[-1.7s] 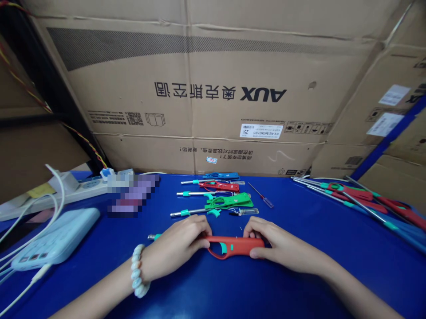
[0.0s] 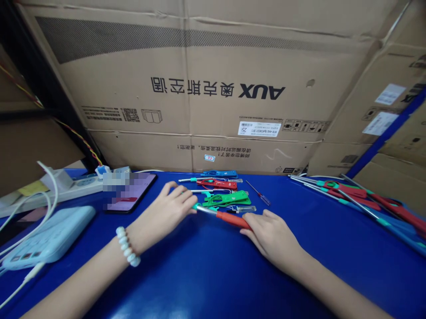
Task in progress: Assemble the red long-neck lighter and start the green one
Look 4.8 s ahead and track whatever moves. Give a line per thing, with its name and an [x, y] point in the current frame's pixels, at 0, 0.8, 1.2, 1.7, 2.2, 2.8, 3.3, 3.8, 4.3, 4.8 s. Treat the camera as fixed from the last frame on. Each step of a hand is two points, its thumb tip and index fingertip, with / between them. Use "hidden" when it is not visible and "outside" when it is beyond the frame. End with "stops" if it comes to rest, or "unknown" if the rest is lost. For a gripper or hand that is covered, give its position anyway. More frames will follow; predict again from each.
red long-neck lighter: [232, 220] [220, 243] [220, 242] [216, 250] [208, 246] [209, 246] [209, 246] stops
tiny metal screw: [238, 225] [238, 225] [239, 225] [239, 225] [240, 224] [241, 223] [238, 235] stops
left hand: [200, 209]/[193, 211] [215, 244]/[203, 251] [215, 246]/[220, 239] [224, 265]/[240, 254] [220, 252]/[232, 252] [219, 253]/[232, 251] [219, 252]/[238, 245] [219, 249]/[238, 242] stops
right hand: [241, 227]/[245, 228] [244, 240]/[232, 235] [235, 242]/[233, 233] [240, 228]/[236, 231] [241, 222]/[241, 228] [240, 221]/[243, 226] [237, 232]/[242, 237] stops

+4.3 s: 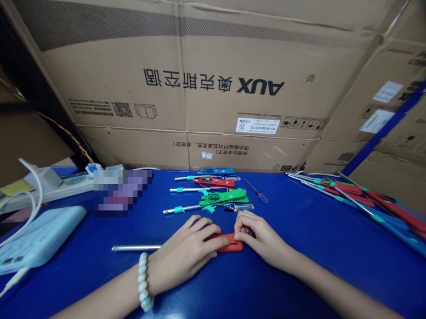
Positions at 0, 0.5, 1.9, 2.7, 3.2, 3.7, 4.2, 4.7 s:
small screwdriver with translucent handle: [256, 191] [256, 191] [256, 191] [258, 193] [277, 186] [268, 202] [259, 217] [256, 219]
left hand: [216, 249]/[235, 242] [216, 248]/[236, 242] [219, 254]/[233, 251] [213, 248]/[229, 246] [209, 251]/[239, 244] [206, 254]/[238, 244] [209, 252]/[241, 246] [210, 252]/[241, 248]
right hand: [233, 233]/[240, 239] [233, 233]/[239, 238] [232, 243]/[242, 239] [264, 197]/[268, 194] [285, 180]/[288, 182] [282, 187]/[286, 190] [272, 201]/[273, 202] [266, 206]/[265, 206]

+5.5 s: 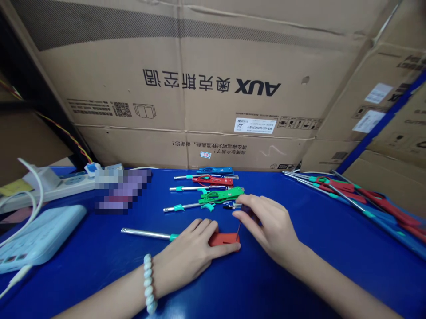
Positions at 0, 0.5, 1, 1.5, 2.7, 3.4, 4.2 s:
red long-neck lighter: [207, 240] [206, 240] [206, 240] [205, 239] [204, 237] [199, 231] [200, 232]
small screwdriver with translucent handle: [240, 219] [239, 211] [239, 216] [240, 214] [238, 208] [233, 204] [234, 205]
left hand: [214, 248]/[242, 244] [214, 247]/[240, 241] [213, 247]/[240, 240] [214, 246]/[240, 239] [212, 244]/[238, 235] [208, 235]/[229, 227] [211, 233]/[226, 224]
right hand: [238, 212]/[236, 203] [242, 204]/[227, 193] [236, 209]/[229, 208] [236, 208]/[242, 206] [243, 199]/[244, 205] [227, 196]/[236, 195] [239, 207]/[237, 207]

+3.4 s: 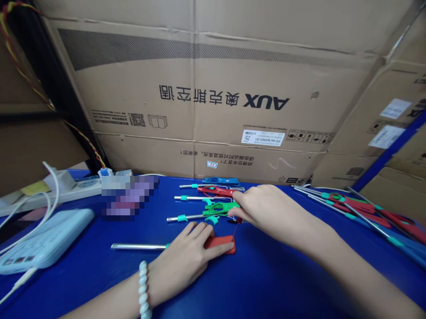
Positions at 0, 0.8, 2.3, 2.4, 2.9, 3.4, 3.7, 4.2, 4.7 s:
right hand: [233, 210]/[242, 209] [245, 223]/[242, 223] [245, 224]/[233, 222] [246, 223]/[239, 226] [241, 223]/[235, 225] [246, 219]/[240, 224] [240, 221]/[247, 224] [242, 230]/[235, 229] [238, 224]/[239, 228]

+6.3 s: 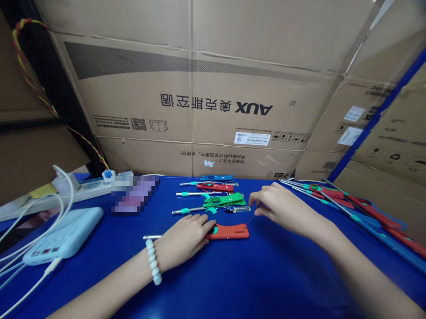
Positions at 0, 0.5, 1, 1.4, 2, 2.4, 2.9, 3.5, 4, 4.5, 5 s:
red long-neck lighter: [216, 233] [222, 230] [243, 214] [295, 205] [302, 205] stops
small screwdriver with translucent handle: [257, 211] [238, 216] [247, 221] [292, 207] [272, 198] [262, 195] [266, 198] stops
green lighter shell half: [224, 199] [224, 199] [224, 199] [224, 199] [224, 199] [224, 199] [229, 195] [230, 196] [238, 187] [238, 195] [233, 204]
green lighter shell half: [226, 205] [226, 205] [226, 205] [226, 205] [226, 205] [226, 205] [226, 205] [226, 205] [238, 201] [237, 211] [232, 222]
metal lighter neck with teal trigger and wires: [196, 209] [196, 209] [196, 209] [196, 209] [196, 209] [196, 209] [196, 209] [196, 209] [198, 209] [198, 214] [192, 230]
clear plastic fuel tank: [242, 209] [242, 209] [242, 209] [242, 209] [242, 209] [242, 209] hidden hidden hidden [251, 217] [254, 229]
left hand: [206, 236]/[216, 226] [212, 235]/[219, 223] [214, 227]/[225, 208] [211, 228]/[226, 214] [210, 225]/[222, 212] [207, 225]/[217, 214] [212, 228]/[222, 214] [218, 227]/[231, 217] [240, 224]/[243, 203] [240, 235]/[244, 213] [240, 252]/[244, 225]
right hand: [259, 209]/[255, 210] [238, 225]/[238, 217] [243, 215]/[244, 219] [292, 206]/[294, 207] [275, 195]/[276, 198] [260, 194]/[261, 193] [233, 200]/[230, 191] [233, 201]/[230, 196] [240, 193]/[235, 188] [239, 198]/[235, 193] [233, 212]/[229, 204]

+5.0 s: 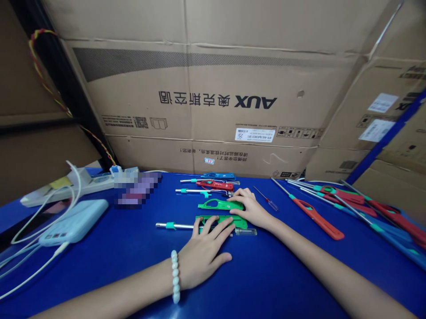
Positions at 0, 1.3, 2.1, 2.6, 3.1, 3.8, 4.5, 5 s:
clear plastic fuel tank: [246, 231] [247, 233] [244, 219] [234, 205] [229, 207] [226, 210] stops
left hand: [231, 253]/[238, 227] [231, 203]/[229, 208] [227, 199]/[228, 205] [220, 198]/[216, 204] [221, 205]/[218, 205] [223, 207]/[220, 208] [222, 209]/[220, 210] [224, 213]/[219, 214]
right hand: [229, 212]/[226, 203] [250, 241]/[253, 236] [244, 223]/[248, 224] [232, 210]/[232, 210] [230, 211]/[226, 208] [227, 213]/[225, 212] [227, 213]/[226, 213] [226, 215]/[231, 223]

